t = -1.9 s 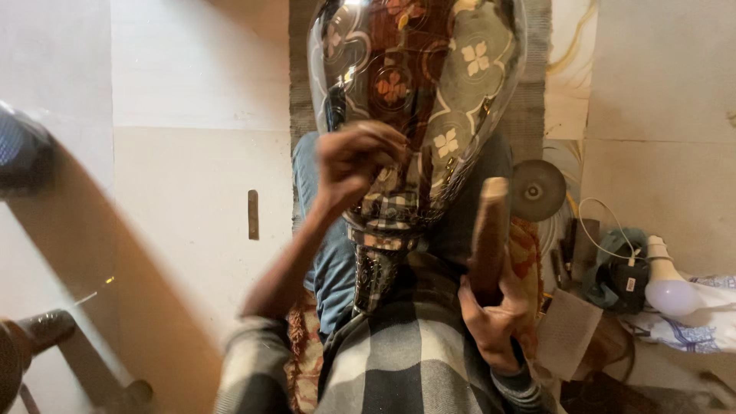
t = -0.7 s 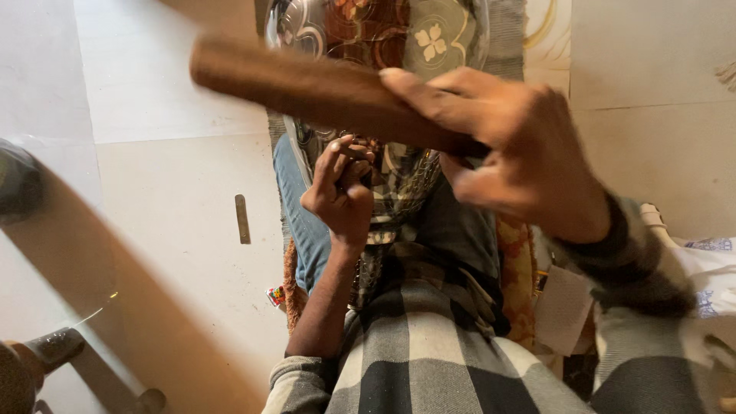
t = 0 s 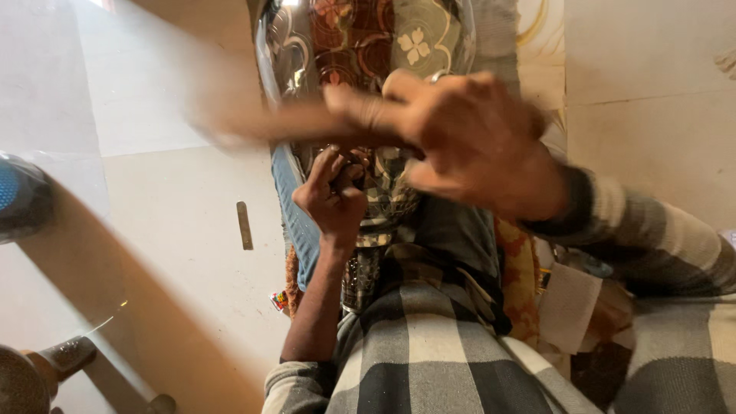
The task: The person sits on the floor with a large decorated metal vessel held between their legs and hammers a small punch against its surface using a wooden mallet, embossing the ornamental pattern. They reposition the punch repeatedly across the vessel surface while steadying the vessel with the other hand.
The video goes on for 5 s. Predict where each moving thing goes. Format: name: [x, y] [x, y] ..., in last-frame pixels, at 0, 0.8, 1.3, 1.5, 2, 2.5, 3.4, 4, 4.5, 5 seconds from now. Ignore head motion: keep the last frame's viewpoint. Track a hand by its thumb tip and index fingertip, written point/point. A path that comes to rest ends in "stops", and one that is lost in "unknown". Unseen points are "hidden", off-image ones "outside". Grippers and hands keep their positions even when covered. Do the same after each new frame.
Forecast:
wooden mallet stick: [374, 124] [428, 125] [506, 212] [460, 213] [457, 159] [448, 127] [366, 139] [390, 122] [445, 156] [483, 195]
small metal punch: [345, 155] [380, 150] [410, 173] [386, 137] [376, 144] hidden hidden [368, 155] [383, 158] [402, 166]
left hand: [334, 170]/[335, 145] [353, 173]/[374, 138] [377, 165]/[410, 168] [365, 137]/[387, 121] [349, 152]/[371, 131] [349, 152]/[364, 140] [345, 181]/[345, 157] [350, 170]/[365, 150] [363, 175]/[385, 150] [370, 180]/[405, 160]
right hand: [406, 133]/[339, 93] [470, 172]/[441, 122] [484, 235]/[516, 212] [451, 254]/[474, 215] [461, 203]/[470, 158] [484, 140]/[423, 93] [404, 149]/[334, 112] [453, 155]/[396, 102] [487, 194]/[464, 128] [485, 237]/[492, 185]

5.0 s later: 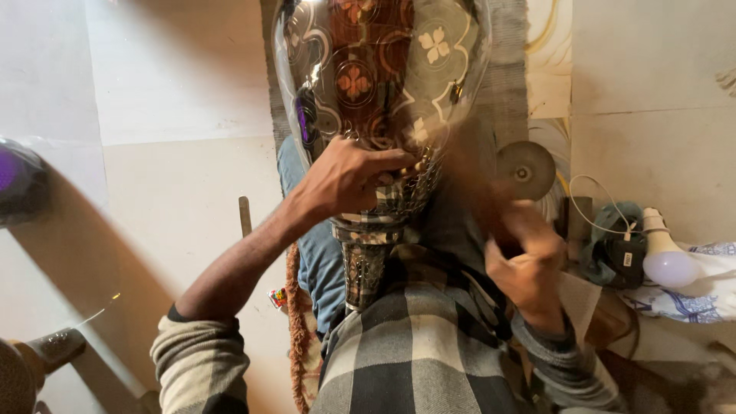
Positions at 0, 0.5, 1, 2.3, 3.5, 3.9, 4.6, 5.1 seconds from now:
wooden mallet stick: [489, 198] [474, 235] [521, 151] [452, 149] [442, 126] [438, 135] [467, 207] [483, 200]
small metal punch: [409, 167] [406, 159] [390, 151] hidden [381, 158] [363, 163] [394, 170] [394, 164]
left hand: [377, 179]/[412, 161] [378, 159]/[413, 156] [368, 154]/[391, 142] [359, 174]/[378, 151] [363, 169]/[376, 154] [356, 170]/[366, 155] [382, 176]/[405, 160] [377, 169]/[397, 159]
right hand: [489, 240]/[500, 188] [465, 269]/[486, 235] [491, 203]/[501, 185] [467, 163]/[438, 119] [480, 170]/[442, 123] [477, 164]/[416, 119] [492, 239]/[503, 203] [523, 243]/[511, 189]

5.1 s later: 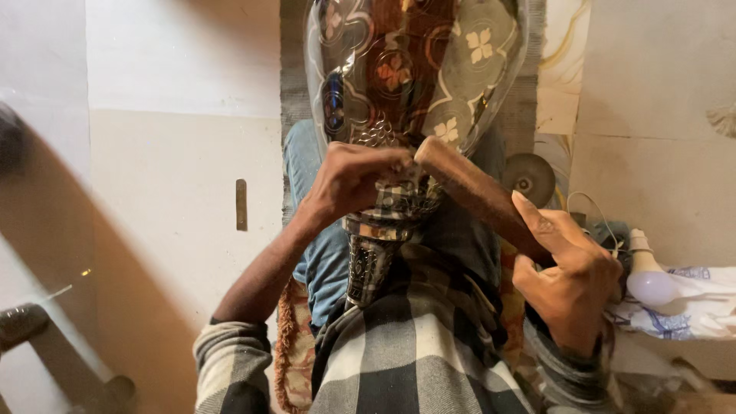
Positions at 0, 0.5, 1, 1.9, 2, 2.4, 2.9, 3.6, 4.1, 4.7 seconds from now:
wooden mallet stick: [492, 207] [478, 228] [477, 167] [449, 141] [442, 132] [477, 143] [439, 103] [471, 191] [484, 239] [513, 180]
small metal punch: [407, 162] [384, 133] [396, 150] [376, 161] [375, 155] [381, 153] [387, 150] [407, 166] [420, 175] hidden
left hand: [388, 166]/[412, 157] [386, 158]/[393, 133] [382, 148]/[402, 142] [372, 169]/[369, 140] [375, 169]/[370, 143] [367, 165]/[377, 140] [365, 162]/[381, 141] [379, 177]/[407, 165] [378, 168]/[419, 170] [370, 172]/[390, 155]
right hand: [526, 252]/[523, 199] [459, 267]/[467, 247] [483, 223]/[504, 168] [474, 173]/[425, 111] [468, 166]/[436, 99] [470, 156]/[429, 107] [484, 158]/[459, 105] [494, 232]/[506, 185] [465, 271]/[490, 251] [517, 199]/[499, 146]

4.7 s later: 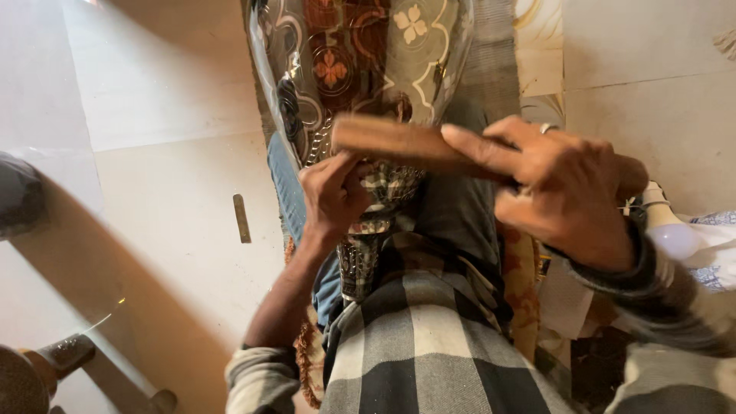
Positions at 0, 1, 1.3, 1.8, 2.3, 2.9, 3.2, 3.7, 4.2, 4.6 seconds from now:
wooden mallet stick: [485, 154] [423, 116] [396, 121] [462, 141] [451, 127] [491, 246] [457, 228] [458, 191] [416, 140] [375, 153]
small metal punch: hidden [356, 153] [358, 154] [368, 154] [377, 154] [409, 185] [407, 187] [371, 161] [361, 162] hidden
left hand: [351, 168]/[367, 148] [343, 169]/[351, 143] [344, 169]/[348, 144] [351, 165]/[362, 149] [353, 162]/[371, 145] [380, 172]/[419, 181] [399, 174]/[420, 189] [349, 167]/[365, 149] [350, 172]/[356, 153] [342, 183]/[342, 160]
right hand: [495, 172]/[462, 122] [440, 121]/[378, 93] [440, 152]/[384, 118] [471, 158]/[409, 117] [483, 174]/[453, 130] [458, 253]/[476, 234] [451, 252]/[472, 223] [453, 242]/[469, 205] [491, 172]/[445, 137] [449, 182]/[401, 136]

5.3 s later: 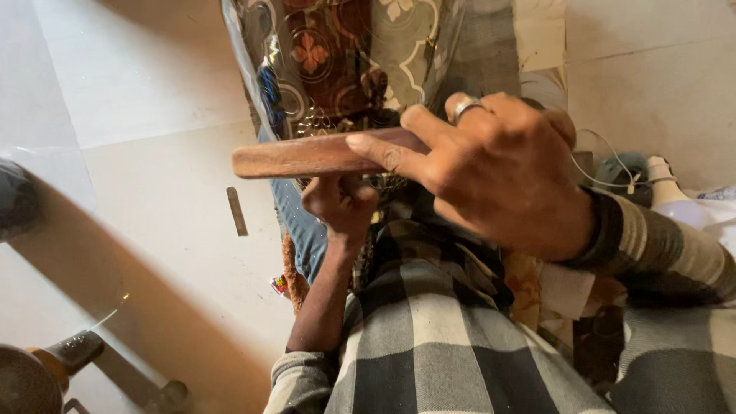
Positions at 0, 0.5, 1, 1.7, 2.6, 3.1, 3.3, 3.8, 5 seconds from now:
wooden mallet stick: [403, 147] [406, 136] [490, 181] [396, 119] [449, 172] [445, 161] [429, 134] [423, 110] [457, 106]
small metal punch: hidden hidden [320, 145] [352, 147] [370, 138] [369, 146] [365, 136] [363, 141] [299, 77]
left hand: [361, 171]/[351, 162] [350, 167]/[362, 144] [335, 156]/[319, 130] [339, 161]/[342, 134] [341, 154]/[370, 122] [349, 154]/[378, 134] [348, 162]/[373, 123] [343, 151]/[356, 131] [322, 88]/[295, 63]
right hand: [424, 171]/[363, 138] [472, 162]/[414, 120] [470, 235]/[473, 209] [451, 139]/[399, 88] [463, 224]/[475, 176] [485, 199]/[488, 160] [476, 177]/[463, 121] [488, 162]/[454, 107] [443, 172]/[444, 153]

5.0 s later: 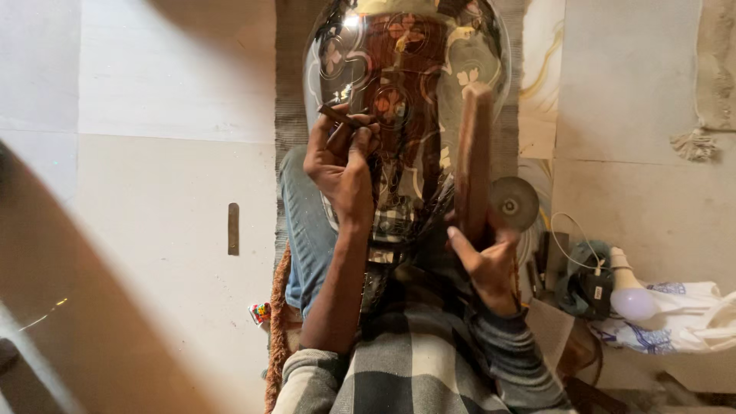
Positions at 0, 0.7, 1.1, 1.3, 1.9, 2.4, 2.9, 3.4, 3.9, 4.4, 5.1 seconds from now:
wooden mallet stick: [473, 173] [363, 101] [406, 89] [403, 99] [430, 85] [356, 95] [494, 89] [493, 162] [492, 211] [452, 114] [365, 72]
small metal punch: [343, 117] [365, 149] [375, 151] hidden hidden hidden hidden hidden [412, 128] [368, 126] [371, 134]
left hand: [360, 132]/[343, 106] [373, 153]/[355, 134] [376, 155]/[366, 148] [370, 157]/[366, 164] [369, 161]/[369, 162] [370, 165]/[365, 141] [387, 135]/[401, 113] [406, 141]/[435, 141] [407, 140]/[436, 116] [363, 155]/[364, 111] [370, 161]/[369, 126]
right hand: [451, 227]/[454, 210] [442, 126]/[356, 72] [403, 107]/[345, 75] [376, 116]/[338, 86] [362, 107]/[295, 75] [389, 117]/[324, 69] [526, 107]/[468, 33] [525, 204]/[538, 166] [478, 258]/[499, 223] [485, 180]/[487, 113] [417, 106]/[327, 44]

